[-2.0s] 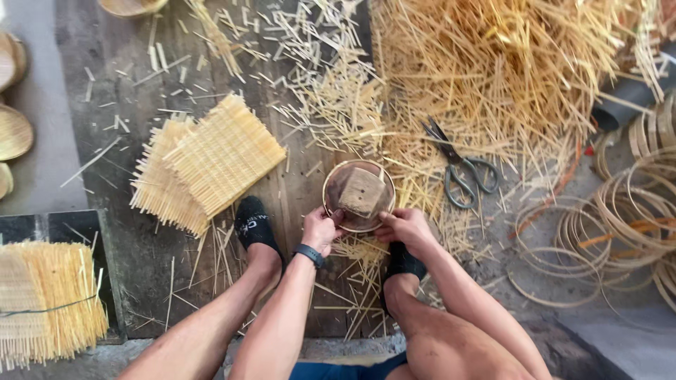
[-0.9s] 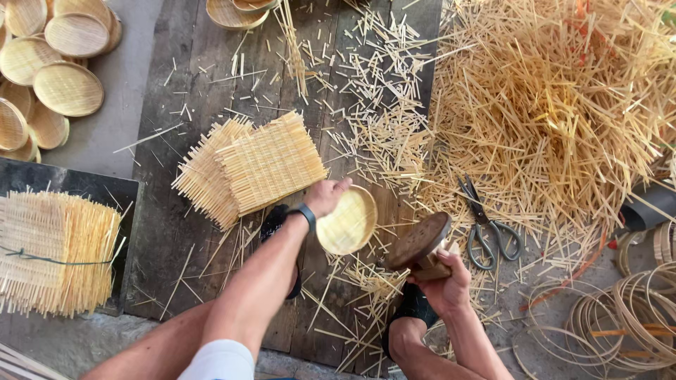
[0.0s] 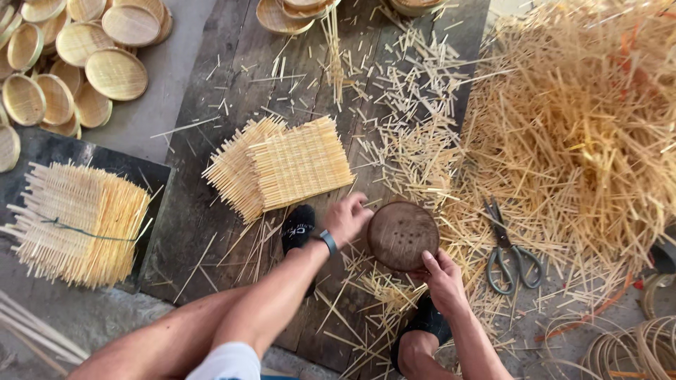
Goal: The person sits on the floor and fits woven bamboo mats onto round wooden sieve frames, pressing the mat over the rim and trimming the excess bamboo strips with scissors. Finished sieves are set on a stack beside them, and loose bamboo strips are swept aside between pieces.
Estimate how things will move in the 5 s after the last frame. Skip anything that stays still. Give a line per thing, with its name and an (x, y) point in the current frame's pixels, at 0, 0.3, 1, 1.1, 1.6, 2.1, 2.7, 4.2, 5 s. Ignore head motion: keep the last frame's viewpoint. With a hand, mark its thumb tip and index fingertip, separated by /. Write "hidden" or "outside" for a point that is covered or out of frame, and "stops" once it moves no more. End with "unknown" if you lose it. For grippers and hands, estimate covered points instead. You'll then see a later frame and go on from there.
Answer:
woven bamboo mat: (301, 163) (302, 160) (406, 243) stops
thin bamboo hoop: hidden hidden hidden hidden hidden hidden outside (461, 326) (416, 240)
left hand: (365, 217)/(360, 204) (304, 196)/(298, 177) (389, 278)/(392, 253) (367, 234)/(348, 208) (361, 226)/(348, 207) (375, 275)/(375, 274) (364, 282)/(364, 287) (412, 206)/(414, 258) (388, 178)/(374, 198)
right hand: (427, 252)/(418, 250) (424, 256)/(415, 257) (434, 251)/(437, 242) (433, 250)/(438, 243) (427, 250)/(435, 243) (420, 252)/(432, 247) (505, 328)/(523, 326) (436, 263)/(437, 260) (465, 208)/(445, 228)

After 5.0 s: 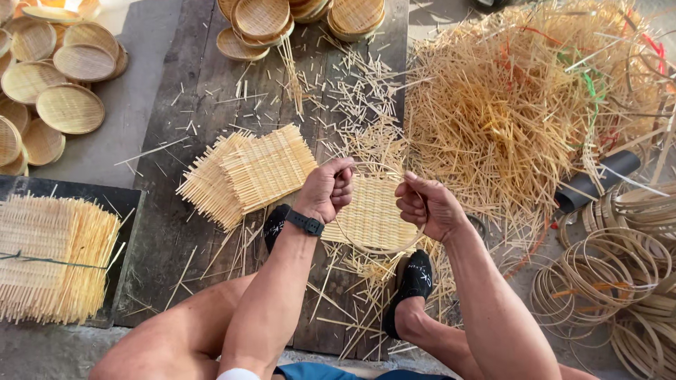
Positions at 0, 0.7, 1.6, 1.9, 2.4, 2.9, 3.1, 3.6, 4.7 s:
thin bamboo hoop: (380, 208) (370, 220) (370, 222) (372, 222) (372, 226) (378, 230) (377, 233) (375, 231) (372, 236)
left hand: (351, 158)/(342, 175) (341, 212)/(338, 206) (341, 213)/(337, 208) (343, 213)/(339, 208) (342, 209)/(340, 210) (376, 198)/(376, 194) (375, 199)/(379, 193) (377, 197)/(378, 191) (375, 199)/(374, 200)
right hand: (412, 171)/(401, 190) (397, 214)/(403, 208) (398, 220)/(405, 214) (400, 220)/(406, 215) (395, 227)/(405, 209) (363, 265)/(362, 218) (360, 261)/(375, 251) (369, 258)/(372, 249) (381, 204)/(385, 191)

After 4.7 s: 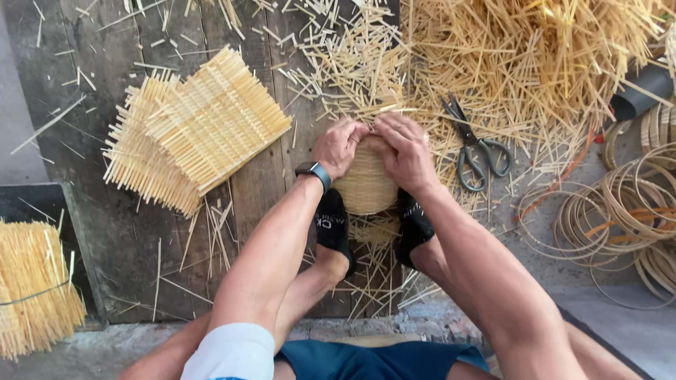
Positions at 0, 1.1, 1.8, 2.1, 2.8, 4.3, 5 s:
round wooden mold with block handle: hidden (352, 157) (362, 159) (359, 158) (368, 165) (368, 169) (366, 172)
woven bamboo mat: (368, 174) (383, 142) (395, 166) (354, 126) (345, 139) (335, 148) (353, 134)
large dark metal scissors: (473, 145) (459, 133) (450, 173) (415, 179) (428, 159) (410, 153) (415, 155)
left hand: (366, 129)/(365, 128) (362, 179)/(343, 157) (378, 196)/(366, 141) (376, 176)/(358, 138) (375, 190)/(359, 140) (370, 192)/(369, 143) (383, 190)/(358, 149)
right hand: (375, 142)/(378, 122) (461, 166)/(483, 143) (427, 190)/(427, 203) (402, 193)/(414, 207) (437, 169)/(454, 156) (427, 165)/(440, 146) (422, 169)/(443, 149)

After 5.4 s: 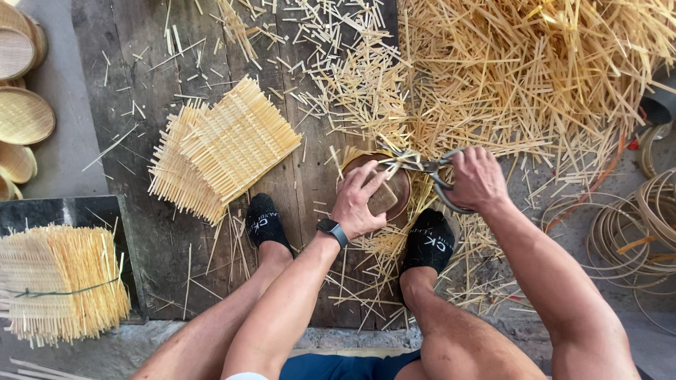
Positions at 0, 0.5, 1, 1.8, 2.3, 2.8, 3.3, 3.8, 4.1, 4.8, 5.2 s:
round wooden mold with block handle: (377, 190) (376, 188) (376, 187) (372, 189) (370, 190) (387, 201) (387, 193) (381, 178) (382, 175) (398, 186) (426, 189)
woven bamboo mat: (357, 154) (375, 151) hidden hidden hidden hidden hidden hidden hidden (386, 166) (286, 49)
thin bamboo hoop: hidden hidden hidden (373, 188) (369, 189) (387, 199) (386, 192) (383, 179) (383, 176) (387, 163) (286, 49)
large dark metal scissors: (429, 169) (425, 170) (427, 170) (500, 202) (516, 94) (487, 128) stops
bunch of loose bamboo strips: (451, 127) (451, 127) (451, 127) (451, 127) (505, 82) (486, 46) stops
left hand: (382, 214)/(387, 173) (392, 203)/(351, 163) (383, 208)/(363, 160) (395, 207)/(345, 169) (351, 168)/(331, 156) (389, 163)/(383, 159) (359, 182)/(352, 178) (355, 186)/(363, 183) (364, 188)/(369, 186) (363, 160)/(370, 156) (227, 67)/(252, 60)
right hand: (443, 180)/(460, 163) (437, 185)/(459, 163) (449, 176)/(461, 166) (489, 213)/(503, 214) (508, 111)/(530, 121) (414, 185)/(416, 184) (419, 194)/(417, 192) (415, 196)/(410, 200) (408, 195)/(405, 203) (419, 172)/(404, 178) (455, 177)/(431, 180)

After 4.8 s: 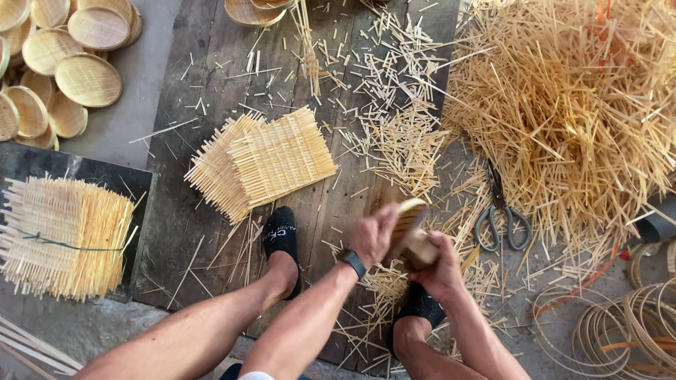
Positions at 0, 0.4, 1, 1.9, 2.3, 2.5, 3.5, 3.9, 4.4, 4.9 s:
round wooden mold with block handle: (414, 243) (439, 252) (400, 232) (383, 245) hidden hidden hidden hidden hidden hidden
woven bamboo mat: (402, 222) (342, 102) outside stops
thin bamboo hoop: (404, 220) (342, 102) outside stops
woven bamboo mat: (280, 157) (280, 157) (280, 157) (367, 198) (386, 229) stops
thin bamboo hoop: hidden hidden hidden hidden hidden hidden (576, 351) (564, 298) (493, 355) (446, 348)
left hand: (388, 212)/(392, 209) (297, 104)/(318, 104) (381, 210)/(379, 209) (361, 230)/(366, 226) (353, 221)/(335, 204) (349, 223)/(347, 214) (356, 276)/(358, 277) (446, 319)/(447, 300) (442, 263)/(461, 271) (377, 204)/(387, 266)
right hand: (435, 235)/(418, 237) (466, 248)/(442, 245) (431, 234)/(419, 227) (449, 224)/(430, 224) (421, 233)/(426, 226) (419, 237)/(426, 230) (481, 294)/(503, 286) (530, 317)/(535, 310) (473, 295)/(484, 279) (409, 288)/(404, 270)

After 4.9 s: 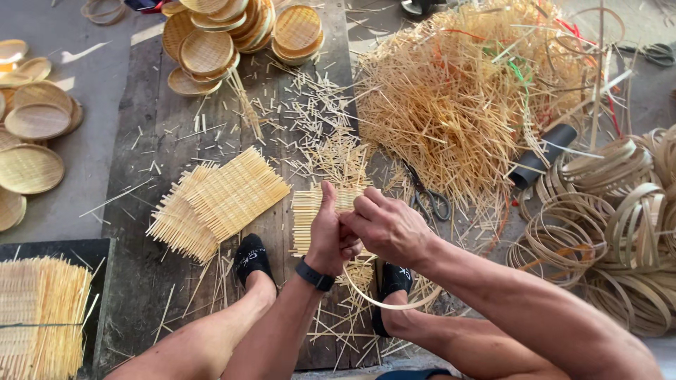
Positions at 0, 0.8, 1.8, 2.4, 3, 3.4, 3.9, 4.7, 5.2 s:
woven bamboo mat: (327, 222) (327, 222) (327, 222) (327, 222) (327, 222) (327, 222) (327, 222) (345, 206) (340, 222)
thin bamboo hoop: (392, 264) (345, 225) (345, 226) (340, 225) (340, 228) (343, 227) (344, 225) (347, 226) (346, 234)
left hand: (320, 185)/(339, 228) (313, 185)/(309, 201) (308, 195)/(319, 210) (307, 215)/(305, 214) (311, 228)/(306, 224) (315, 222)/(311, 220) (316, 221)/(312, 219) (341, 196)/(345, 199) (344, 195)/(341, 201)
right hand: (357, 234)/(348, 219) (376, 185)/(381, 209) (375, 188)/(370, 209) (373, 217)/(377, 214) (367, 220)/(371, 216) (370, 217)/(372, 213) (373, 215)/(377, 212) (335, 258)/(330, 220) (352, 203)/(352, 203)

